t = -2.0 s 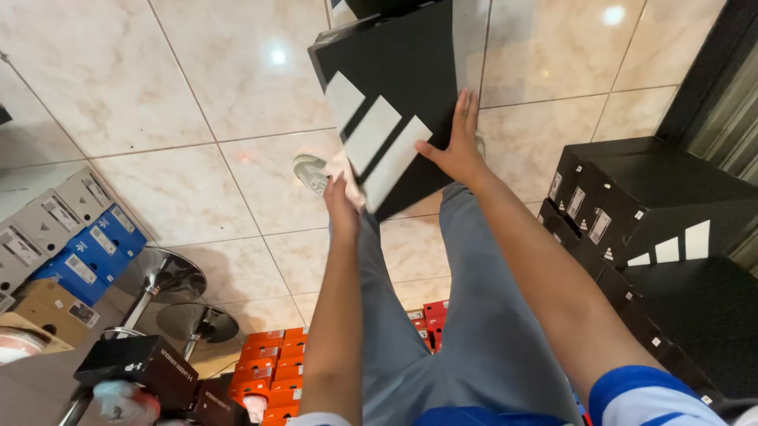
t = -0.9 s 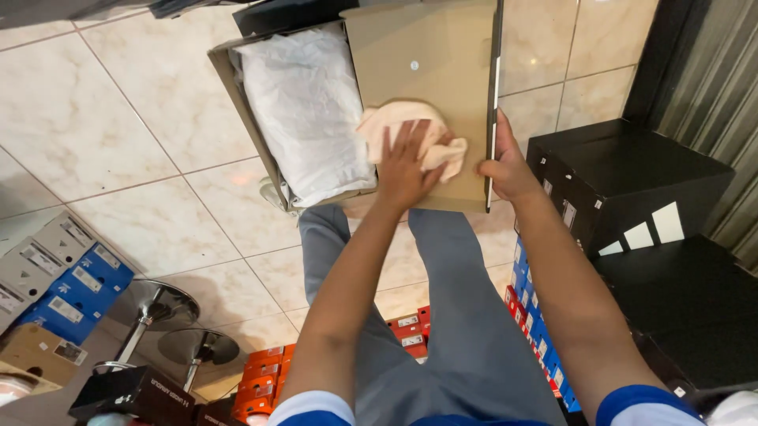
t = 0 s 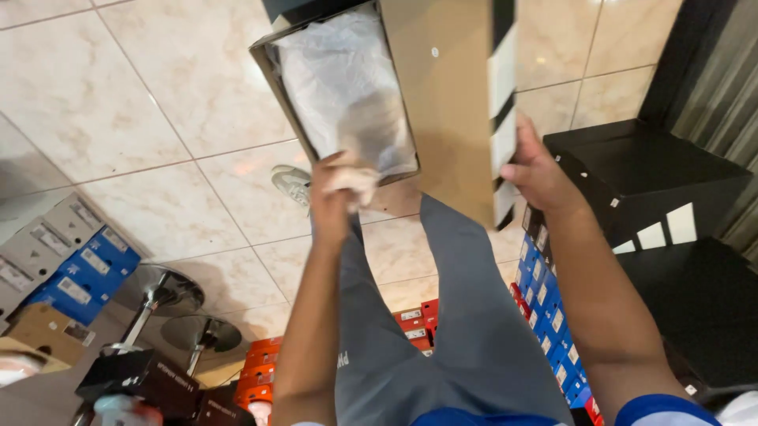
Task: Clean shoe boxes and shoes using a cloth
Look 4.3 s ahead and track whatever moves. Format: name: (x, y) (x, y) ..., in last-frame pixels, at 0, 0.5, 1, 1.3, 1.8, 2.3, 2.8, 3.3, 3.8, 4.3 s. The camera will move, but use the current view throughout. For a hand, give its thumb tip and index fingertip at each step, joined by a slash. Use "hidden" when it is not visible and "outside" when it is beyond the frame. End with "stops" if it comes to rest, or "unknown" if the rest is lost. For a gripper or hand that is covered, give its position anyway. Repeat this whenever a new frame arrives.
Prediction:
pale pink cloth: (353, 180) (321, 188) (322, 175) (315, 188) (394, 236) (621, 291) (569, 263) (579, 261) (453, 215) (343, 108)
black Adidas shoe box: (385, 95) (341, 117) (357, 124) (364, 139) (476, 185) (706, 265) (644, 253) (673, 253) (728, 252) hidden
black Adidas shoe box: (287, 7) (287, 7) (287, 7) (287, 7) (287, 7) (287, 7) (287, 7) (287, 7) (287, 7) (322, 58)
left hand: (350, 180)/(375, 171) (314, 151)/(303, 153) (327, 157)/(295, 129) (307, 158)/(303, 155) (419, 207)/(399, 208) (658, 274)/(615, 263) (585, 238)/(565, 238) (610, 242)/(570, 209) (438, 195)/(429, 170) (281, 100)/(265, 89)
right hand: (498, 173)/(499, 109) (370, 171)/(410, 113) (439, 101)/(483, 58) (429, 125)/(442, 114) (533, 175)/(534, 170) outside/(733, 237) unknown

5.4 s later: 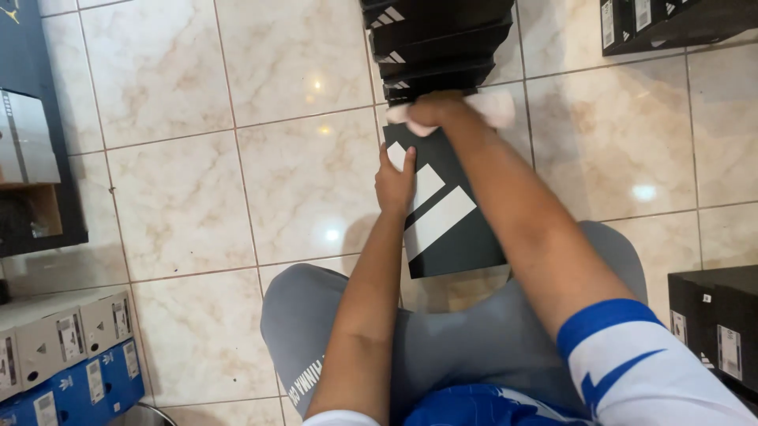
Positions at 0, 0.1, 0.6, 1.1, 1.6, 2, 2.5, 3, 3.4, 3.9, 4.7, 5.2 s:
pale pink cloth: (462, 112) (425, 110) (471, 122) (471, 123) (471, 130) (492, 181) (492, 197) (507, 88) (528, 226) (560, 197) (547, 198) (572, 169)
black Adidas shoe box: (450, 195) (449, 196) (451, 198) (458, 185) (453, 169) (450, 163) (452, 161) (465, 160) (474, 160) (479, 161) (481, 144) (484, 160)
left hand: (411, 149)/(384, 147) (411, 150)/(384, 149) (387, 150)/(387, 147) (394, 141)/(392, 138) (390, 131)/(390, 128) (389, 131)/(387, 127) (390, 127)/(388, 125) (398, 123)/(395, 122) (408, 128)/(401, 125) (415, 141)/(394, 131) (428, 136)/(407, 137) (428, 166)/(404, 171)
right hand: (405, 109)/(423, 112) (377, 122)/(400, 118) (446, 131)/(442, 105) (440, 153)/(433, 124) (445, 165)/(441, 136) (460, 216)/(458, 183) (472, 232)/(468, 192) (503, 76)/(494, 82) (565, 198)/(548, 205) (588, 170)/(580, 179) (558, 158)/(543, 159) (578, 144)/(578, 151)

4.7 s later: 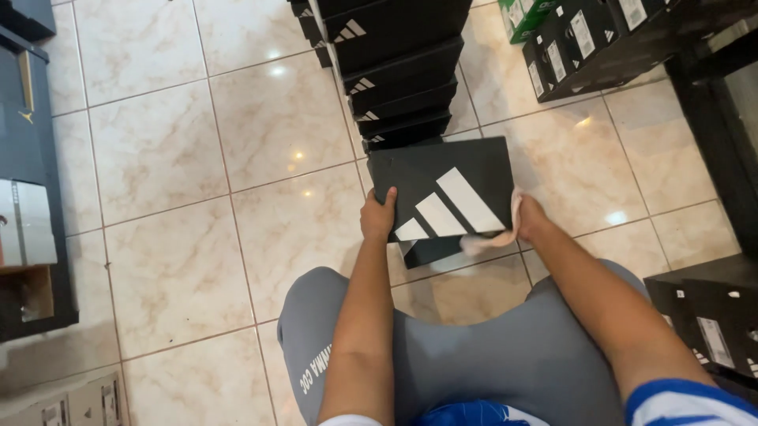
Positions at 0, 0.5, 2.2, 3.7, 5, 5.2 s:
pale pink cloth: (507, 227) (519, 199) (446, 123) (509, 241) hidden hidden
black Adidas shoe box: (442, 189) (446, 202) (431, 169) (459, 209) outside outside
left hand: (392, 186)/(375, 190) (395, 211)/(376, 219) (344, 140)/(350, 137) (425, 221)/(405, 200) outside outside
right hand: (507, 192)/(496, 195) (517, 177)/(521, 183) (458, 113)/(463, 102) (484, 192)/(484, 210) unknown

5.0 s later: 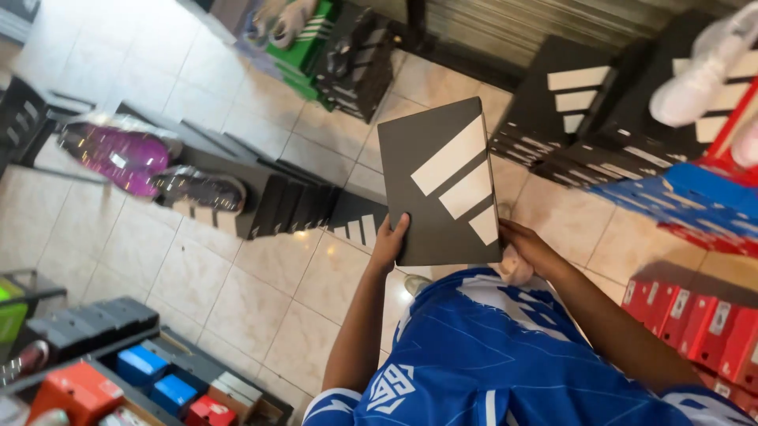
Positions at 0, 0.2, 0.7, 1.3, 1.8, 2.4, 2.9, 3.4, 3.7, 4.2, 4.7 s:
pale pink cloth: (514, 265) (545, 227) (557, 157) (532, 146) (529, 152) (526, 148) (532, 152) (582, 93) (540, 102) (429, 184) (393, 253)
black Adidas shoe box: (439, 183) (476, 148) (538, 86) (555, 89) (562, 81) (555, 85) (563, 76) (573, 63) stops
left hand: (408, 212)/(405, 207) (441, 175)/(435, 173) (510, 97)/(497, 101) (535, 65)/(511, 76) (555, 47)/(532, 56) (544, 60)/(520, 70) (535, 59)/(516, 64) (569, 66)/(572, 73) (537, 102)/(526, 92) (430, 183)/(422, 175) (386, 262)/(375, 257)
right hand: (496, 223)/(491, 216) (545, 179)/(518, 189) (553, 127)/(571, 130) (561, 124)/(556, 142) (555, 131)/(547, 144) (552, 129)/(543, 141) (545, 130)/(536, 139) (605, 74)/(600, 75) (558, 83)/(564, 69) (434, 192)/(433, 163) (401, 257)/(393, 233)

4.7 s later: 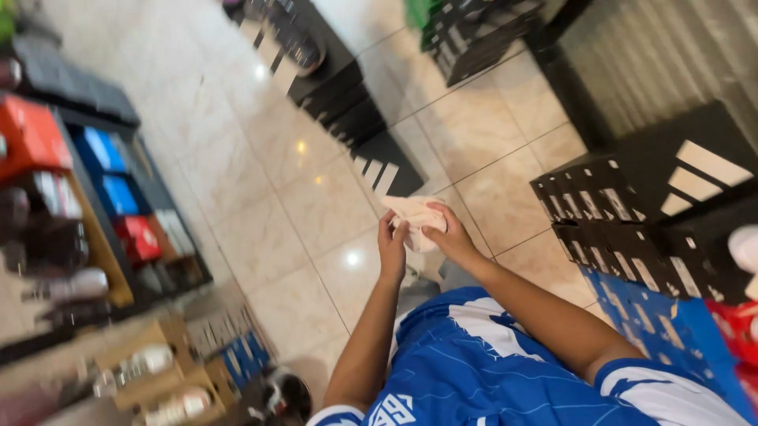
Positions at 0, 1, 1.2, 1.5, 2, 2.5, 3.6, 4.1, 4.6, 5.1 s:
pale pink cloth: (416, 219) (387, 177) (382, 186) (382, 164) (376, 163) (377, 189) (382, 203) (389, 165) (407, 168) (433, 203)
black Adidas shoe box: (388, 169) (386, 181) (383, 178) (388, 189) (393, 191) stops
left hand: (404, 223)/(395, 212) (375, 201)/(366, 201) (374, 204)/(365, 200) (375, 211)/(367, 207) (378, 213)/(371, 209) (381, 214)/(374, 209) (383, 218)/(380, 214) (381, 215)/(374, 209) stops
right hand: (423, 228)/(428, 202) (386, 192)/(381, 173) (382, 203)/(377, 191) (379, 180)/(374, 167) (364, 164)/(371, 158) (379, 202)/(368, 192) (386, 218)/(375, 209) (383, 181)/(376, 167) (402, 174)/(405, 155) (427, 202)/(430, 193)

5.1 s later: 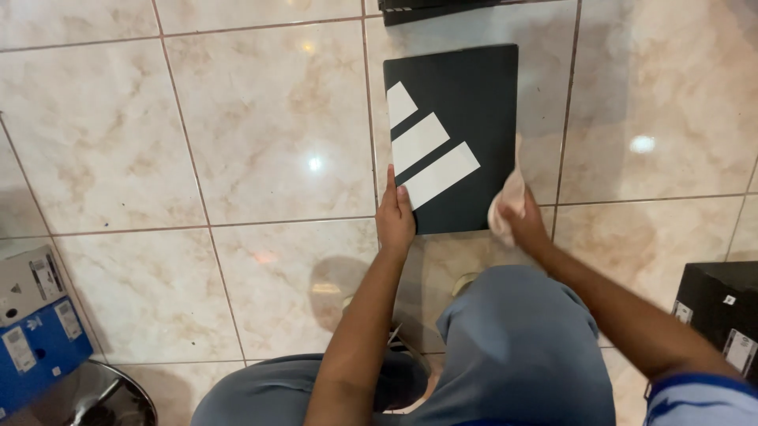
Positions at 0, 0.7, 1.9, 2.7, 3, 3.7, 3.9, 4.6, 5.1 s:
pale pink cloth: (507, 204) (517, 241) (394, 156) (568, 113) (584, 156) (569, 241) (579, 116) (430, 160) hidden
black Adidas shoe box: (451, 140) (444, 136) (452, 153) (495, 160) (497, 162) (489, 162) (487, 160) (492, 145) (446, 131)
left hand: (400, 188)/(389, 165) (397, 189)/(383, 165) (381, 149)/(379, 140) (554, 194)/(572, 134) (583, 216)/(607, 181) (555, 260)/(569, 258) (582, 165)/(602, 129) (408, 152)/(433, 151) (420, 159)/(399, 107)
right hand: (497, 198)/(511, 179) (500, 247)/(509, 233) (457, 182)/(495, 133) (643, 236)/(611, 131) (619, 227)/(615, 166) (607, 238)/(595, 190) (603, 241)/(590, 195) (590, 194)/(571, 127) (457, 211)/(451, 175)

